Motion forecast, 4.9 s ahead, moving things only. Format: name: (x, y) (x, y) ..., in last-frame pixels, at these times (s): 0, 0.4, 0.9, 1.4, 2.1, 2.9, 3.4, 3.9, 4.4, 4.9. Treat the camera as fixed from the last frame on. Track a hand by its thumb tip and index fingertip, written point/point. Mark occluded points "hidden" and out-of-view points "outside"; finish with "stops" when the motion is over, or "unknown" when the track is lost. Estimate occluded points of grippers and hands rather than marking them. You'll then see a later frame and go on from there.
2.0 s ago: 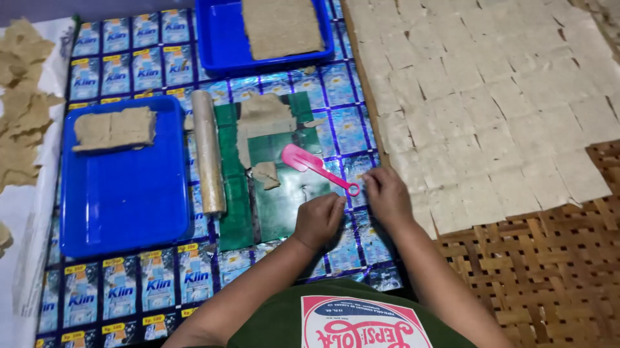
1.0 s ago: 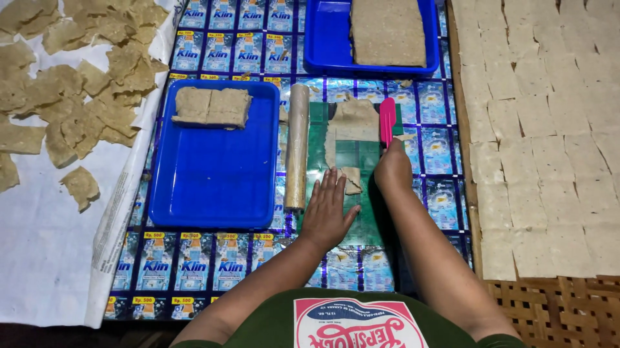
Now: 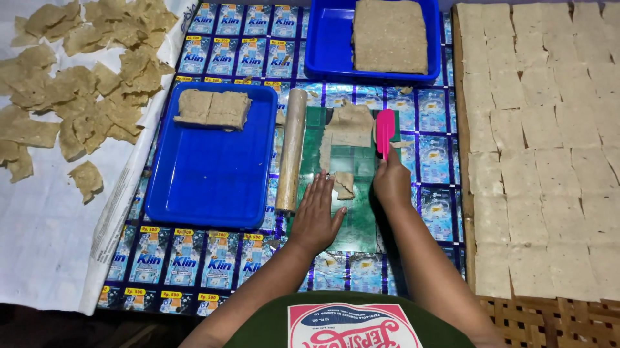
pink plastic spatula: (386, 147) (383, 147) (366, 138) (369, 201) (382, 132) (342, 157) (377, 176) (411, 171) (386, 148) (423, 140)
small folded dough scrap: (343, 186) (343, 186) (343, 186) (341, 182) (360, 133) (360, 133) hidden hidden hidden hidden
left hand: (345, 207)/(331, 178) (348, 208)/(331, 176) (346, 206)/(332, 175) (333, 199)/(326, 173) (326, 196)/(319, 170) (329, 171)/(313, 140) (327, 145)/(328, 141) (323, 166)/(324, 155) (353, 134)/(358, 123) (320, 132)/(326, 109)
right hand: (382, 162)/(387, 146) (381, 159)/(383, 144) (364, 168)/(371, 138) (393, 210)/(375, 201) (386, 147)/(388, 142) (347, 171)/(352, 172) (377, 196)/(373, 196) (411, 190)/(410, 183) (385, 171)/(387, 157) (425, 169)/(425, 149)

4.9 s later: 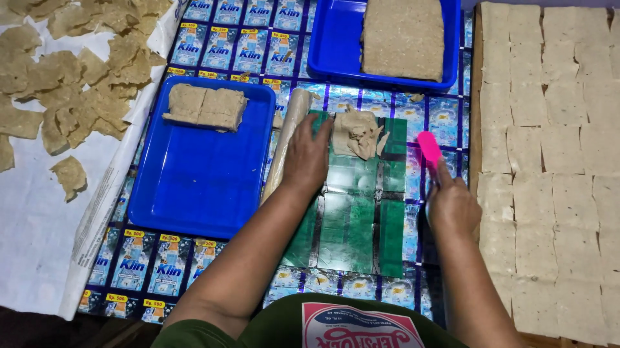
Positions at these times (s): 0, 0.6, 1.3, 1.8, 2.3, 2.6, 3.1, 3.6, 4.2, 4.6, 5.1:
plastic-wrapped rolling pin: (285, 147) (285, 147) (285, 147) (282, 149) (293, 151) (312, 149) (352, 124) (354, 127) (351, 137) stops
thin dough sheet with a thick end: (356, 133) (343, 130) (342, 150) (344, 130) (336, 130) (352, 134) stops
left hand: (324, 144)/(330, 120) (317, 170)/(318, 148) (316, 178)/(319, 159) (297, 181)/(279, 152) (296, 187)/(275, 154) (298, 180)/(298, 143) (327, 113)/(314, 114) (323, 108)/(315, 116) (321, 111)/(315, 118) (318, 114)/(313, 123) (310, 112)/(312, 106)
right hand: (436, 187)/(437, 164) (344, 116)/(352, 103) (332, 171)/(331, 136) (331, 151)/(336, 108) (327, 142)/(326, 108) (374, 85)/(368, 82) (385, 104)/(395, 119) (388, 106)/(396, 123) (387, 115)/(396, 126) (387, 124)/(394, 136) (389, 115)/(388, 92)

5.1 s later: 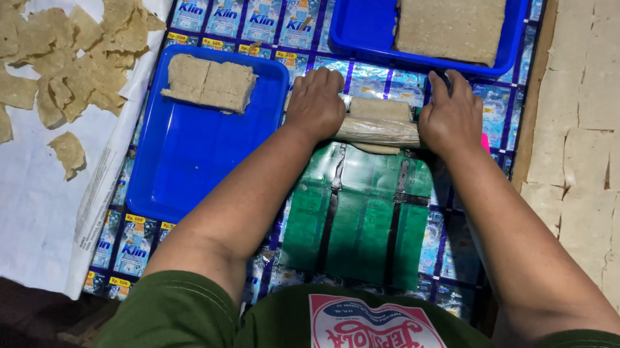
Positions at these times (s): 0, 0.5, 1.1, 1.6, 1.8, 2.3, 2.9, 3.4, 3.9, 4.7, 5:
pink plastic spatula: (485, 143) (485, 143) (485, 143) (485, 143) (485, 143) (485, 143) (485, 143) (485, 143) (485, 143) (489, 162) (424, 187)
plastic-wrapped rolling pin: (378, 131) (374, 143) (373, 163) (378, 165) (369, 172) (375, 150) (369, 173) (367, 169) (372, 135) (319, 145) (314, 157)
left hand: (337, 97)/(339, 89) (341, 122)/(341, 101) (341, 161)/(340, 132) (347, 155)/(352, 129) (345, 158)/(344, 134) (352, 111)/(348, 78) (335, 174)/(333, 146) (342, 169)/(331, 137) (343, 93)/(330, 63) (320, 190)/(296, 165) (310, 203)/(289, 174)
right hand: (430, 106)/(432, 76) (417, 126)/(425, 99) (408, 162)/(427, 128) (412, 193)/(420, 160) (397, 201)/(411, 169) (418, 136)/(434, 110) (402, 180)/(415, 148) (398, 164)/(423, 131) (411, 90)/(432, 57) (485, 183)/(496, 174) (435, 197)/(434, 187)

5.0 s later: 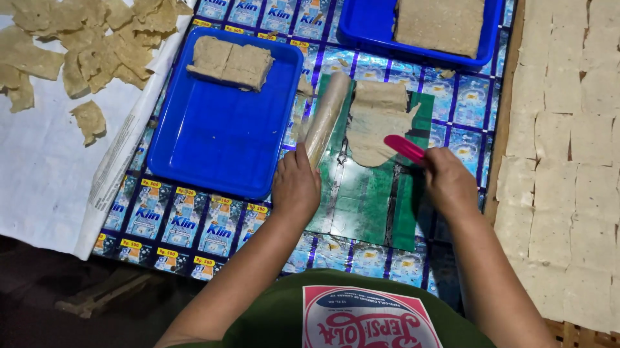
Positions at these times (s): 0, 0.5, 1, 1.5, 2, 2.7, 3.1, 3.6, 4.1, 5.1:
pink plastic spatula: (418, 156) (405, 160) (405, 180) (386, 180) (393, 180) (419, 175) (416, 138) (414, 160) (454, 143) (460, 127)
left hand: (317, 173)/(299, 145) (317, 173)/(305, 142) (366, 169)/(365, 157) (370, 165)/(367, 161) (361, 141)/(358, 141) (331, 162)/(318, 125) (371, 160)/(375, 133) (356, 162)/(363, 135) (327, 156)/(315, 123) unknown
right hand: (428, 169)/(427, 160) (419, 159)/(407, 158) (402, 190)/(409, 189) (383, 198)/(388, 195) (393, 199)/(398, 196) (412, 187)/(418, 190) (407, 154)/(414, 156) (403, 179)/(408, 179) (443, 155)/(446, 140) (389, 159)/(390, 153)

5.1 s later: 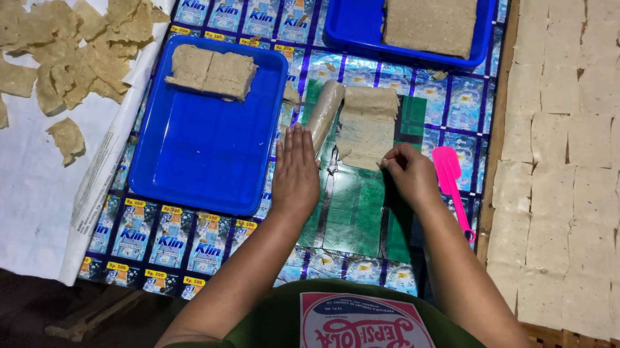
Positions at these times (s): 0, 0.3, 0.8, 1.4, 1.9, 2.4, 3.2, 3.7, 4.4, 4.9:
plastic-wrapped rolling pin: (310, 140) (310, 140) (312, 139) (340, 155) (368, 151) (367, 163) (370, 127) (364, 158) (376, 161) (379, 125)
right hand: (385, 166)/(386, 159) (408, 165)/(403, 160) (366, 164)/(368, 157) (422, 125)/(430, 110) (409, 124)/(420, 132) (403, 149)/(408, 124) (409, 75)/(424, 48) (395, 151)/(411, 124) (401, 181)/(419, 149) (412, 93)/(429, 68)

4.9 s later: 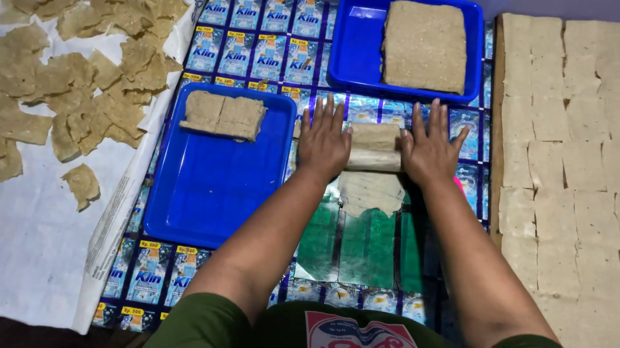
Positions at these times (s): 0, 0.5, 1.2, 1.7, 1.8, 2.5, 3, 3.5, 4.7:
pink plastic spatula: (458, 186) (458, 186) (459, 202) (404, 255) (398, 254) (406, 223) (408, 193) (374, 237) (357, 185)
plastic-wrapped rolling pin: (374, 160) (369, 176) (319, 170) (317, 181) (317, 181) (318, 174) (318, 170) stops
left hand: (351, 129)/(341, 105) (349, 162)/(340, 136) (318, 226)/(320, 206) (322, 239)/(326, 217) (322, 239)/(326, 217) (322, 235)/(326, 213) (320, 233)/(326, 209) stops
right hand: (404, 130)/(418, 106) (394, 167)/(411, 137) (449, 209)/(469, 209) (398, 245)/(414, 242) (393, 245)/(405, 242) (404, 210)/(412, 214) (408, 184)/(415, 187) (370, 224)/(378, 222) (358, 176)/(367, 178)

